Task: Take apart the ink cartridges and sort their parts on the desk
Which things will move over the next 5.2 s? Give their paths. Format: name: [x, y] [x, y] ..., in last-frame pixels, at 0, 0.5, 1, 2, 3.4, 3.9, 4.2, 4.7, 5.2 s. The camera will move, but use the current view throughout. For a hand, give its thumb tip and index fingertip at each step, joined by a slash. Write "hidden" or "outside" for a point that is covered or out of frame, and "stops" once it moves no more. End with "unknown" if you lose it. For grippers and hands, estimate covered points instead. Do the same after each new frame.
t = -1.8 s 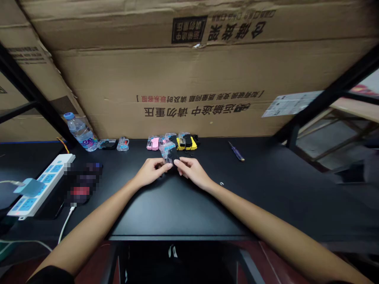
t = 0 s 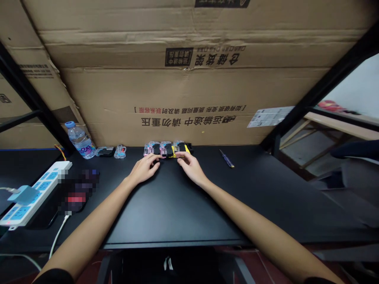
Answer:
clear cartridge body with red and blue parts: [120, 151] [120, 151] [129, 157] [145, 169] hidden hidden hidden hidden hidden
black cartridge cover: [190, 148] [190, 148] [194, 149] [196, 148] [163, 171] [164, 171] [164, 171] [164, 172] [166, 169]
left hand: [159, 163]/[164, 157] [160, 164]/[165, 154] [132, 154]/[132, 145] [145, 164]/[147, 159] [166, 181]/[166, 164] [166, 181]/[167, 163] [165, 180]/[166, 163] [166, 180]/[170, 164] [169, 179]/[166, 161]
right hand: [178, 159]/[174, 155] [175, 160]/[171, 154] [196, 155]/[191, 145] [194, 149]/[197, 141] [179, 169]/[171, 167] [174, 171]/[169, 168] [170, 170]/[169, 167] [168, 171]/[171, 164] [173, 168]/[169, 164]

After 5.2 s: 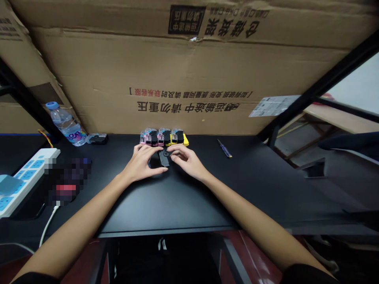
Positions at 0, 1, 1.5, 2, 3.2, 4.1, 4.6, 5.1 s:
black cartridge cover: [164, 159] [160, 158] [160, 160] [161, 159] [165, 161] [168, 158] [169, 159] [173, 159]
left hand: [166, 169]/[163, 150] [163, 167]/[158, 150] [163, 170]/[159, 151] [163, 169]/[160, 150] [160, 161]/[158, 143] [155, 165]/[147, 162] [156, 159]/[151, 158] [160, 159]/[155, 155]
right hand: [170, 158]/[166, 153] [189, 139]/[184, 137] [177, 157]/[176, 156] [164, 164]/[165, 163] [168, 163]/[164, 151] [169, 159]/[167, 147] [171, 158]/[166, 153] [169, 163]/[167, 155]

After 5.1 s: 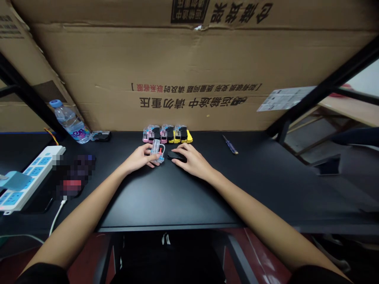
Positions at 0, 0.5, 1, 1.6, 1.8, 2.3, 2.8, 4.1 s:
clear cartridge body with red and blue parts: [158, 152] [160, 151] [161, 150] [163, 153] [163, 153] [163, 153] [163, 153] [167, 155]
black cartridge cover: [176, 156] [180, 148] [176, 147] [174, 152] [173, 152] [173, 153] hidden [173, 151]
left hand: [163, 156]/[158, 152] [164, 156]/[158, 151] [164, 155]/[160, 150] [167, 159]/[162, 153] [167, 159]/[162, 152] [167, 159]/[163, 152] [166, 159]/[164, 150] [162, 152]/[166, 144]
right hand: [173, 160]/[170, 152] [180, 143]/[176, 149] [174, 151]/[173, 147] [170, 156]/[171, 153] stops

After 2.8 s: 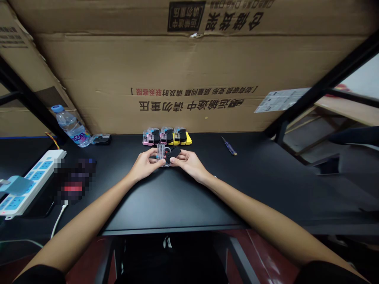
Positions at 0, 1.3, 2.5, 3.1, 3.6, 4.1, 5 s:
clear cartridge body with red and blue parts: [163, 155] [167, 157] [165, 142] [163, 144] [157, 146] [163, 161] [172, 130]
black cartridge cover: hidden [173, 153] [170, 139] [168, 146] [159, 149] [160, 164] [170, 130]
left hand: [166, 161]/[164, 153] [162, 155]/[166, 146] [163, 151]/[159, 158] [160, 150]/[157, 159] [152, 145]/[147, 156] [158, 151]/[153, 161] [154, 149]/[154, 146]

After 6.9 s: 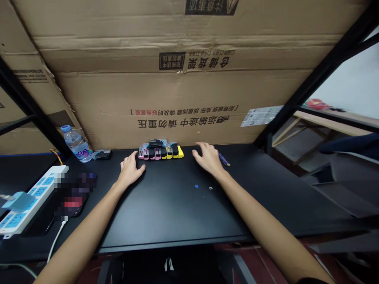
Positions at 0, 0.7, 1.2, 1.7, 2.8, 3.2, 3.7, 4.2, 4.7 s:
right hand: [194, 152]/[195, 144] [207, 153]/[205, 148] [176, 164]/[183, 152] [176, 164]/[182, 152] [176, 163]/[182, 152] [176, 163]/[183, 152] [176, 163]/[182, 148] [176, 164]/[192, 141] [176, 164]/[185, 145]

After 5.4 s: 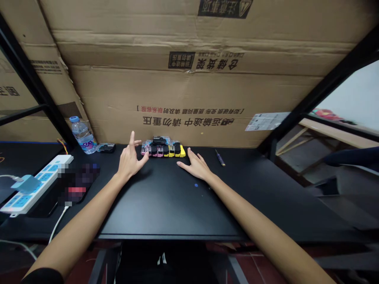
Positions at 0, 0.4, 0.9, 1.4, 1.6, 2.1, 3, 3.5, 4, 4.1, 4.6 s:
clear cartridge body with red and blue parts: [159, 140] [159, 140] [159, 140] [159, 140] [159, 140] [159, 140] [162, 143] [160, 168] [161, 160] [162, 160] [164, 162]
black cartridge cover: [158, 140] [158, 140] [158, 140] [158, 140] [158, 140] [158, 140] [161, 142] [161, 173] [166, 161] [167, 160] [165, 164]
left hand: [147, 152]/[132, 130] [145, 153]/[133, 132] [145, 153]/[133, 133] [146, 154]/[135, 133] [146, 159]/[141, 138] [148, 160]/[150, 159] [150, 155]/[153, 148] [162, 163]/[163, 160] [157, 155]/[157, 150] [154, 154]/[153, 143] [162, 166]/[164, 159]
right hand: [177, 162]/[187, 146] [177, 162]/[187, 146] [177, 162]/[186, 147] [177, 162]/[185, 148] [181, 161]/[186, 148] [171, 150]/[169, 140] [168, 158]/[161, 151] [168, 170]/[168, 173] [168, 164]/[167, 158] [170, 162]/[168, 157] [170, 160]/[167, 158]

